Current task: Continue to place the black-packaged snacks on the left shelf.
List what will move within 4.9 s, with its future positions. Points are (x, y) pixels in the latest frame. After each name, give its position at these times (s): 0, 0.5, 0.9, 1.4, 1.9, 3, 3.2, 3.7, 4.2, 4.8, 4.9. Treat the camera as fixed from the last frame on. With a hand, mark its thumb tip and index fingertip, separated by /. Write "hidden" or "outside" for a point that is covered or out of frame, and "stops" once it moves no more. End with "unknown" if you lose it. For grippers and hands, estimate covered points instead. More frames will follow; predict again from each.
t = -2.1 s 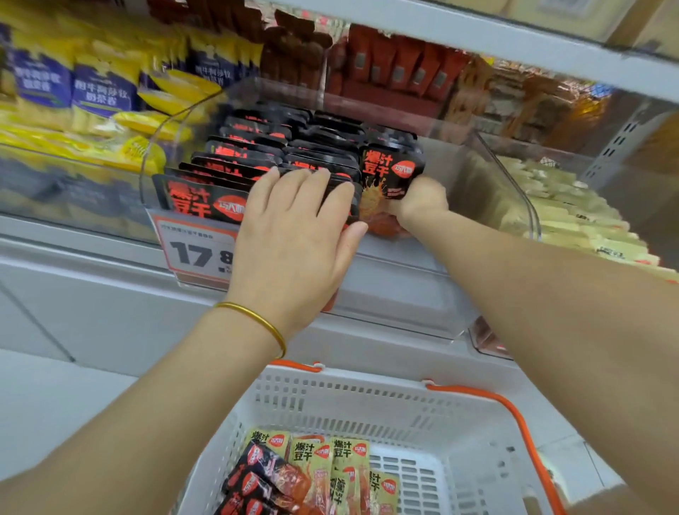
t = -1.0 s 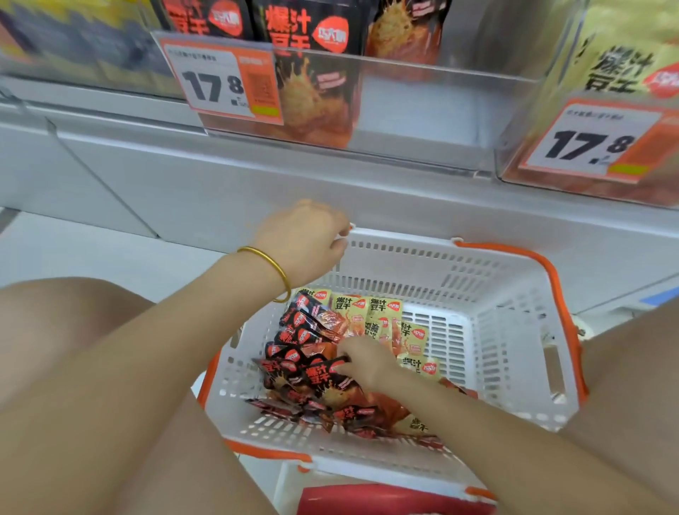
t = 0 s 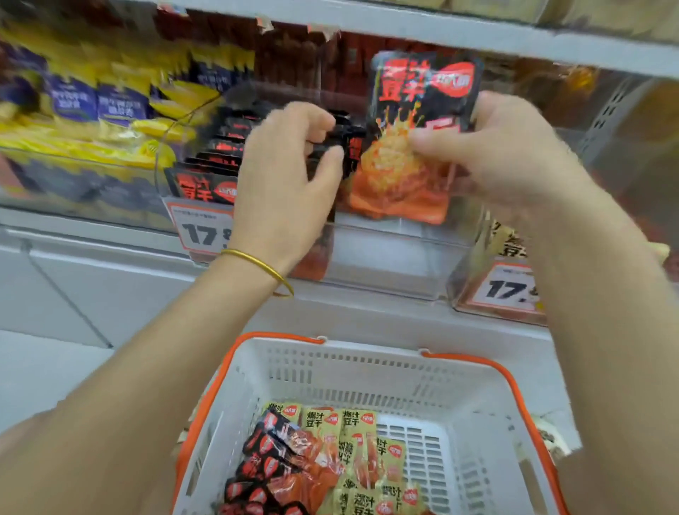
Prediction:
black snack packet: (414, 138) (373, 174) (369, 173) (374, 220) (374, 220) hidden hidden hidden hidden hidden hidden
black snack packet: hidden hidden hidden outside (319, 507) (371, 180) (366, 175) (367, 178) (366, 192) stops
black snack packet: hidden hidden hidden hidden hidden hidden hidden hidden (287, 491) (283, 484) (296, 463)
left hand: (334, 146)/(331, 123) (332, 197)/(322, 175) (330, 196)/(320, 175) (327, 323)/(324, 316) (326, 354)/(326, 347) (324, 203)/(317, 176) (323, 200)/(316, 175) (329, 203)/(321, 173) (328, 369)/(311, 360) (310, 358)/(304, 347) (299, 365)/(298, 354)
right hand: (401, 150)/(413, 134) (362, 181)/(386, 180) (355, 184)/(383, 174) (340, 392)/(345, 393) (323, 465)/(338, 470) (373, 189)/(390, 183) (359, 187)/(381, 185) (372, 173)/(401, 157) (328, 460)/(331, 454) (306, 464)/(310, 467) (325, 441)/(330, 441)

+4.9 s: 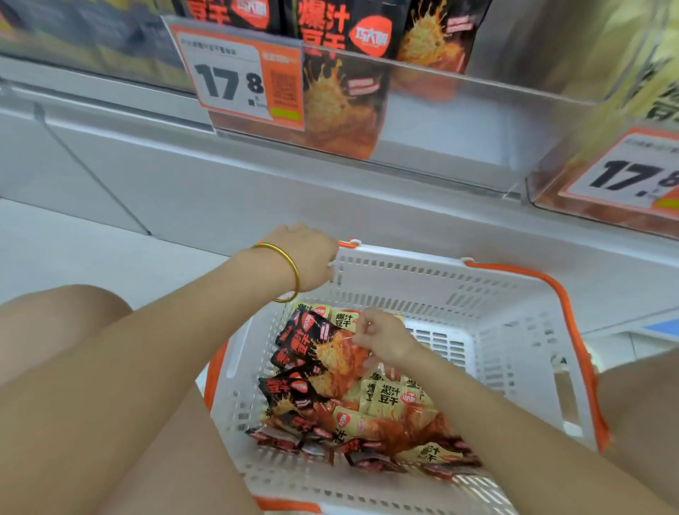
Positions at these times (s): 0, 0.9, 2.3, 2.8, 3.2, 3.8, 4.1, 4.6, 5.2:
black snack packet: (327, 350) outside (440, 24) (439, 22) (443, 15) (443, 15) (443, 15) (443, 15) hidden
black snack packet: hidden (323, 322) (323, 322) (323, 322) (323, 322) (308, 323) (335, 323) (457, 111) (441, 30)
left hand: (334, 260)/(332, 249) (396, 45)/outside (389, 68)/outside (386, 70)/outside (350, 203)/(352, 184) (306, 262)/(305, 234) (310, 273)/(309, 244) (440, 53)/outside (377, 73)/outside
right hand: (355, 334)/(361, 336) outside (458, 60)/(461, 59) (444, 63)/(470, 54) (452, 60)/(482, 35) (321, 327)/(321, 324) (339, 310)/(342, 318) (463, 136)/(473, 81) (430, 51)/(456, 49)

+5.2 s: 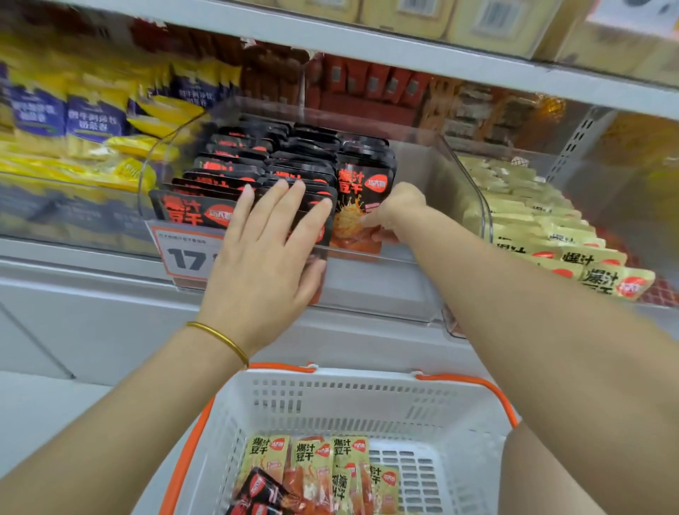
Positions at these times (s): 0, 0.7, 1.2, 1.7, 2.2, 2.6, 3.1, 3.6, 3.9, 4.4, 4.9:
black snack packet: (274, 493) (274, 493) (257, 508) (322, 421) (405, 177) (361, 212) (358, 209) (359, 211) (358, 212) (360, 219) (360, 219)
black snack packet: hidden hidden hidden (279, 510) (279, 510) (279, 510) (279, 510) (279, 510) (279, 510) (279, 510) outside
left hand: (317, 257)/(317, 205) (292, 371)/(304, 328) (263, 407)/(265, 373) (325, 388)/(317, 366) (324, 225)/(317, 176) (318, 257)/(318, 205) (318, 253)/(318, 202) (316, 255)/(318, 206) (313, 258)/(319, 205) (284, 416)/(285, 386) (284, 434)/(285, 409)
right hand: (354, 221)/(372, 221) (342, 359)/(348, 361) (264, 480)/(272, 482) (336, 384)/(324, 381) (385, 211)/(397, 180) (358, 229)/(375, 225) (357, 224)/(372, 222) (350, 230)/(370, 225) (362, 217)/(394, 201) (344, 372)/(348, 372) outside/(288, 505)

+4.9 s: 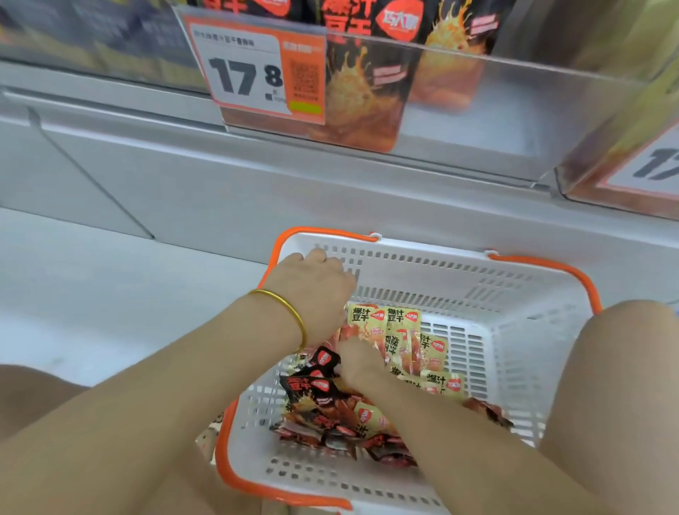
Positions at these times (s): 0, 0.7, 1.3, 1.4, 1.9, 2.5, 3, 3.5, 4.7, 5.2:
black snack packet: (327, 363) (457, 229) (472, 13) (469, 15) (478, 28) (478, 28) (478, 28) (478, 28) hidden hidden
black snack packet: hidden (319, 375) (319, 375) (319, 375) (319, 375) (305, 388) (409, 297) outside (465, 36) (465, 36)
black snack packet: hidden hidden hidden hidden hidden hidden (318, 395) (318, 395) (318, 395) (319, 376)
left hand: (347, 292)/(346, 270) (427, 203)/(410, 190) (393, 77)/outside (392, 79)/outside (394, 81)/outside (353, 248)/(352, 218) (400, 270)/(391, 255) (454, 32)/outside (374, 242)/(397, 208) (341, 291)/(351, 267)
right hand: (344, 361)/(343, 353) (436, 251)/(425, 213) (459, 45)/(488, 34) (457, 54)/(483, 50) outside (319, 370)/(319, 370) (420, 268)/(412, 266) outside (435, 243)/(449, 240) (324, 348)/(330, 351)

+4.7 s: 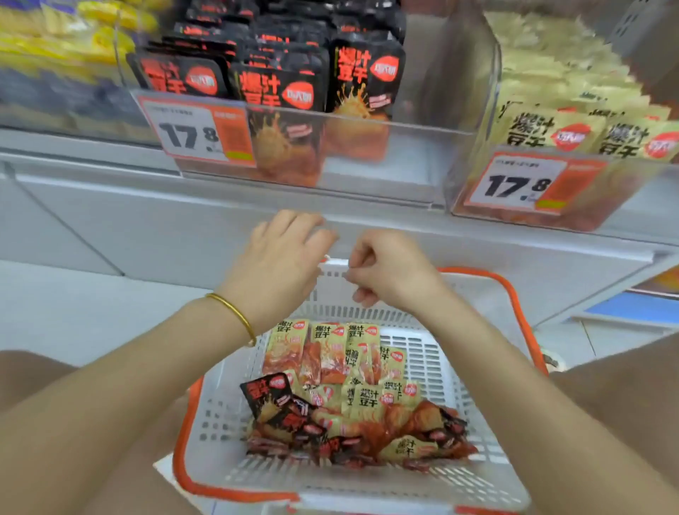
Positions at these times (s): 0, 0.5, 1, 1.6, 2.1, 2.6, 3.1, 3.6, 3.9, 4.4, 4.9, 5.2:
black snack packet: (269, 399) (275, 395) (341, 221) (356, 92) (355, 97) (347, 117) (347, 117) (347, 117) (347, 117) hidden hidden hidden
black snack packet: hidden hidden (283, 414) (283, 414) (283, 414) (283, 414) (295, 376) (357, 197) (378, 40) (355, 111) (360, 116) (360, 116)
left hand: (304, 265)/(321, 237) (286, 311)/(296, 290) (333, 191)/(332, 173) (303, 150)/(315, 110) (300, 148)/(315, 109) (273, 283)/(290, 261) (303, 299)/(310, 282) (346, 193)/(346, 191) (302, 131)/(299, 86) (295, 153)/(303, 126) (291, 277)/(301, 257) (303, 289)/(310, 269)
right hand: (351, 262)/(357, 258) (280, 370)/(288, 372) (350, 246)/(347, 231) (360, 117)/(387, 107) (359, 117)/(400, 110) (308, 361)/(314, 366) (307, 364)/(322, 366) (360, 227)/(360, 205) (376, 85)/(387, 52) (362, 135)/(384, 131) (334, 303)/(342, 299) (297, 406)/(303, 390)

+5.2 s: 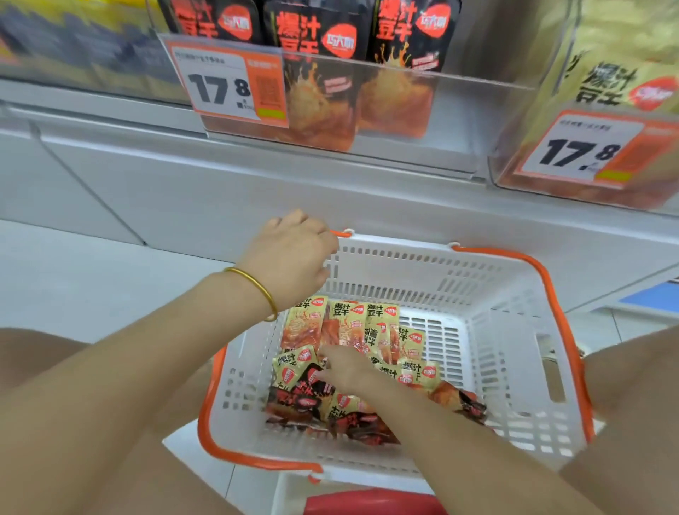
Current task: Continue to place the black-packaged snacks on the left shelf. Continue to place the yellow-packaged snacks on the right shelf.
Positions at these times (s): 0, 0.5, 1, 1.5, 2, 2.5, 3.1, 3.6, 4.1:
black snack packet: (310, 384) (363, 315) outside (404, 62) (397, 71) stops
yellow snack packet: hidden (421, 377) (421, 377) (421, 377) (421, 377) (431, 365) outside outside outside
left hand: (332, 254)/(340, 234) (348, 265)/(350, 243) (386, 30)/outside (352, 102)/(363, 70) (415, 248)/(420, 241) (436, 286)/(442, 276) outside outside outside
right hand: (317, 373)/(323, 359) (376, 294)/(385, 302) (467, 27)/outside (409, 60)/(448, 25) (459, 294)/(457, 298) (446, 345)/(445, 354) outside outside (669, 25)/(674, 32)

